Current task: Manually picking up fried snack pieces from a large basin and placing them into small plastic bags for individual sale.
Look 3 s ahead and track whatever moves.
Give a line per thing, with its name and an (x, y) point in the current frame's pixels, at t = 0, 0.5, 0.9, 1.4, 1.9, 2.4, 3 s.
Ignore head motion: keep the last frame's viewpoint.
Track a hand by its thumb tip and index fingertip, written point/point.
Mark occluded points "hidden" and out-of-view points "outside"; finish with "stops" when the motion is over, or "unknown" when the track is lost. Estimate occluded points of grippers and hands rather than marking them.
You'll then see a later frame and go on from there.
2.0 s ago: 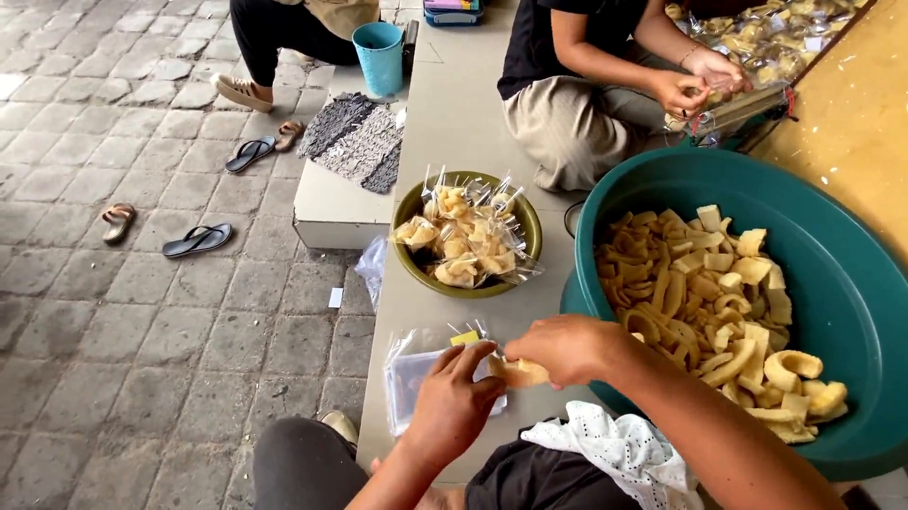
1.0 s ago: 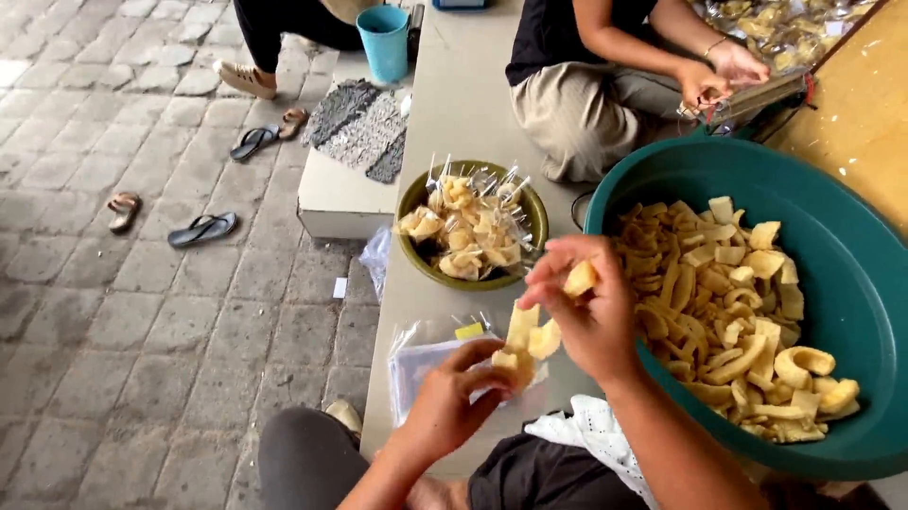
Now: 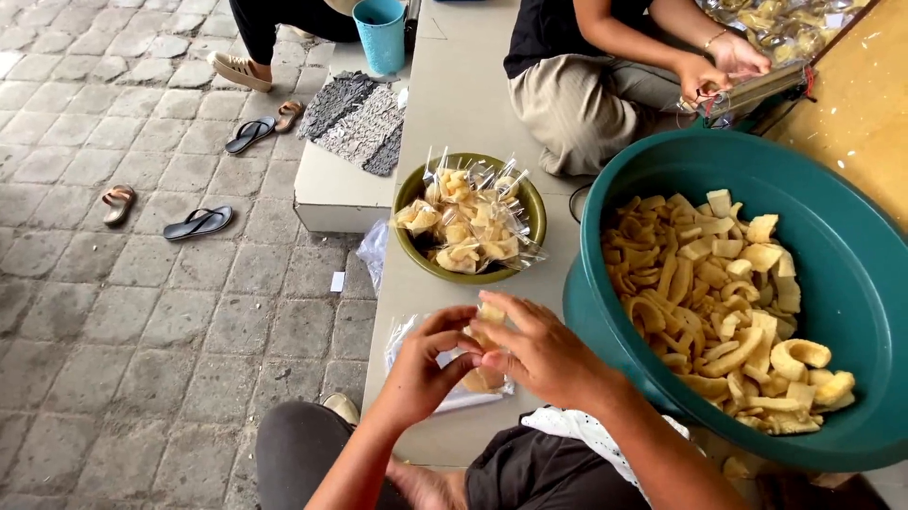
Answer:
small clear plastic bag: (482, 368) (483, 385) (480, 386) (477, 370) (475, 361) (480, 359) (471, 393)
handful of fried snack strips: (485, 354) (482, 385) (480, 386) (478, 377) (472, 363) (480, 363) (469, 400)
fried snack piece: hidden hidden hidden hidden (685, 346) (700, 338) (478, 369)
left hand: (484, 358)/(485, 354) (509, 422)/(475, 312) (469, 397)/(485, 355) (476, 401)/(461, 336) (487, 405)/(469, 337) (497, 404)/(470, 333) (491, 437)/(466, 350)
right hand: (483, 358)/(473, 321) (505, 381)/(492, 365) (653, 304)/(625, 266) (667, 326)/(652, 322) (677, 353)/(685, 341) (668, 364)/(674, 343) (489, 400)/(483, 378)

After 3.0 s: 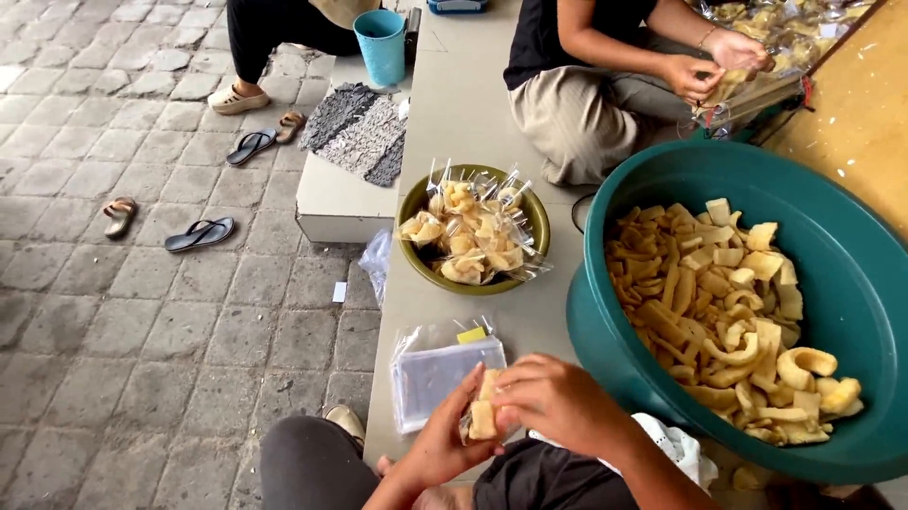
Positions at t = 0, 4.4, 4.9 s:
small clear plastic bag: (484, 407) (517, 185) (517, 185)
small clear plastic bag: hidden (464, 377) (493, 428)
left hand: (504, 452)/(477, 363) (467, 400)/(469, 392) (512, 439)/(506, 448)

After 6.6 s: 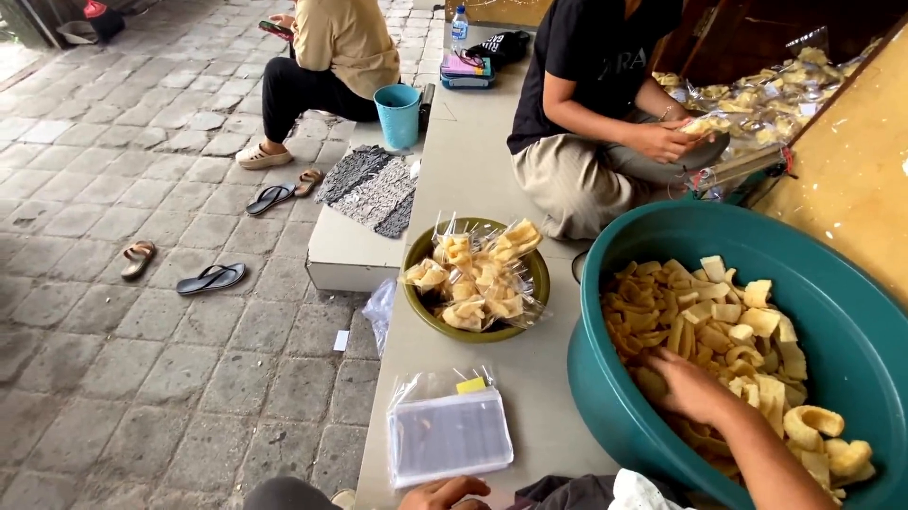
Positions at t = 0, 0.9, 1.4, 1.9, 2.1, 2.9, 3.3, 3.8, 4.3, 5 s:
small clear plastic bag: hidden outside outside (612, 432) (664, 437) (655, 431) (639, 414) (585, 406) (568, 412) (575, 421)
handful of fried snack strips: (650, 380) (704, 349) (566, 409) (661, 350) (693, 356) (674, 369) (622, 385) (562, 417) (548, 421) (558, 431)
left hand: outside (480, 492)/(478, 486) (508, 491)/(511, 494) (637, 396)/(642, 391) (672, 402)/(678, 396) (662, 390)/(664, 380) (631, 402)/(634, 393) (586, 386)/(586, 377) (568, 379)/(567, 370) (588, 406)/(589, 397)
right hand: (643, 395)/(627, 366) (716, 351)/(731, 320) (569, 454)/(578, 422) (688, 386)/(693, 317) (747, 342)/(707, 319) (674, 368)/(671, 348) (650, 373)/(639, 370) (665, 403)/(645, 360) (654, 393)/(647, 379) (596, 362)/(604, 320)

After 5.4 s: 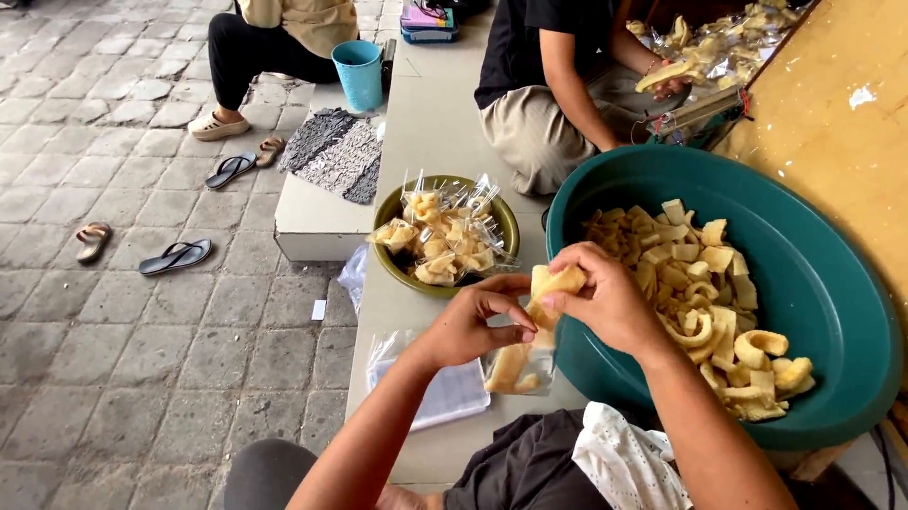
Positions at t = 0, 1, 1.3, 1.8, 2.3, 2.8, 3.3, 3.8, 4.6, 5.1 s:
small clear plastic bag: (521, 357) (461, 386) (457, 376) (507, 364) (492, 369) (459, 302) (442, 208) stops
small clear plastic bag: hidden hidden hidden hidden hidden hidden (425, 382) (439, 373) (494, 378) (423, 395)
handful of fried snack strips: (506, 367) (459, 408) (455, 400) hidden hidden hidden hidden hidden hidden hidden
handful of fried snack strips: (553, 292) (457, 369) (453, 360) (504, 364) (480, 375) (446, 308) hidden hidden hidden hidden
fried snack piece: hidden hidden hidden (540, 326) (498, 350) hidden hidden hidden hidden hidden
left hand: (537, 338)/(537, 328) (459, 411)/(476, 368) (459, 395)/(469, 354) (504, 406)/(507, 361) (487, 412)/(488, 367) (423, 377)/(388, 323) (450, 395)/(449, 391) (438, 383)/(439, 394) (488, 386)/(497, 380) (427, 398)/(428, 406)
right hand: (543, 300)/(548, 267) (618, 271)/(609, 262) (604, 269)/(596, 287) (557, 306)/(535, 306) (497, 338)/(496, 332) (485, 266)/(477, 267) (474, 252)/(469, 241) (497, 370)/(489, 330) (507, 371)/(515, 373) (647, 280)/(656, 281)

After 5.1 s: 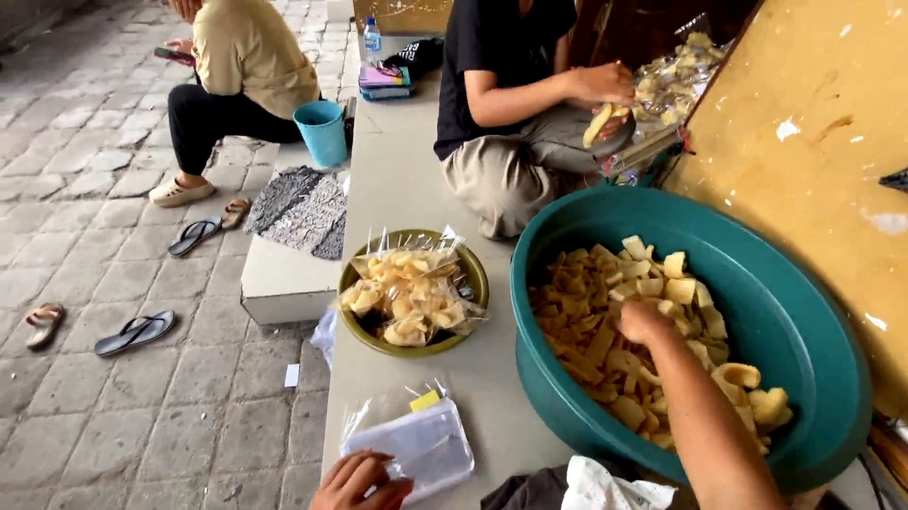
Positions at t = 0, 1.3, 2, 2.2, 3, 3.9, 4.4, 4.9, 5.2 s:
small clear plastic bag: (404, 475) (473, 496) (456, 506) (454, 497) (458, 471) (444, 458) (452, 458) (471, 449) (490, 449)
handful of fried snack strips: hidden (566, 398) (492, 442) (486, 434) (462, 481) (443, 461) (452, 461) (470, 452) (487, 455)
bunch of curled fried snack pieces: hidden hidden hidden hidden hidden hidden hidden (621, 320) (551, 391)
left hand: (409, 476)/(411, 485) (484, 487)/(486, 495) (472, 480)/(474, 479) (471, 469)/(476, 469) (469, 478)/(457, 435) (444, 488)/(440, 434) (456, 488)/(453, 432) (476, 496)/(465, 427) (489, 500)/(482, 431)
right hand: (621, 316)/(630, 316) (559, 427)/(568, 368) (496, 467)/(481, 433) (488, 454)/(472, 426) (468, 475)/(459, 451) (580, 347)/(580, 353) (582, 361)/(578, 361) (613, 328)/(611, 311) (563, 384)/(547, 376)

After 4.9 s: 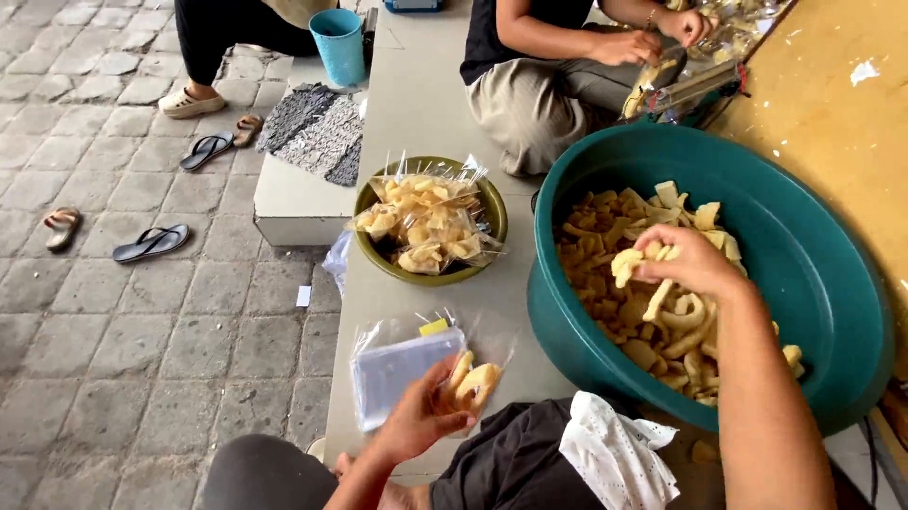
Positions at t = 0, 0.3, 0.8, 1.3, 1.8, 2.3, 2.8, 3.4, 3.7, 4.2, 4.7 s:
small clear plastic bag: (474, 380) (494, 381) (499, 386) (492, 367) (478, 370) (470, 348) (489, 199) (466, 210) (474, 205) stops
small clear plastic bag: hidden hidden hidden hidden hidden hidden hidden (413, 377) (418, 377) (420, 370) (446, 391)
handful of fried snack strips: (472, 382) (490, 386) (487, 392) (482, 382) (473, 381) (470, 362) hidden hidden hidden hidden hidden
bunch of curled fried snack pieces: (643, 269) (565, 329) (519, 370) (493, 346) (480, 357) (467, 312) hidden hidden hidden hidden hidden
left hand: (475, 422)/(470, 359) (488, 427)/(487, 363) (492, 430)/(494, 359) (482, 432)/(488, 364) (479, 409)/(475, 361) (431, 399)/(399, 328) (382, 404)/(361, 359) (422, 396)/(424, 385) (433, 397)/(419, 389) (405, 377)/(404, 378) (440, 399)/(444, 357)
right hand: (633, 277)/(634, 260) (578, 323)/(563, 314) (526, 366)/(492, 349) (629, 285)/(622, 236) (498, 408)/(476, 344) (497, 321)/(503, 325) (499, 169)/(502, 181) (480, 225)/(478, 183) (608, 229)/(622, 231) (538, 301)/(531, 287) (459, 382)/(434, 344)

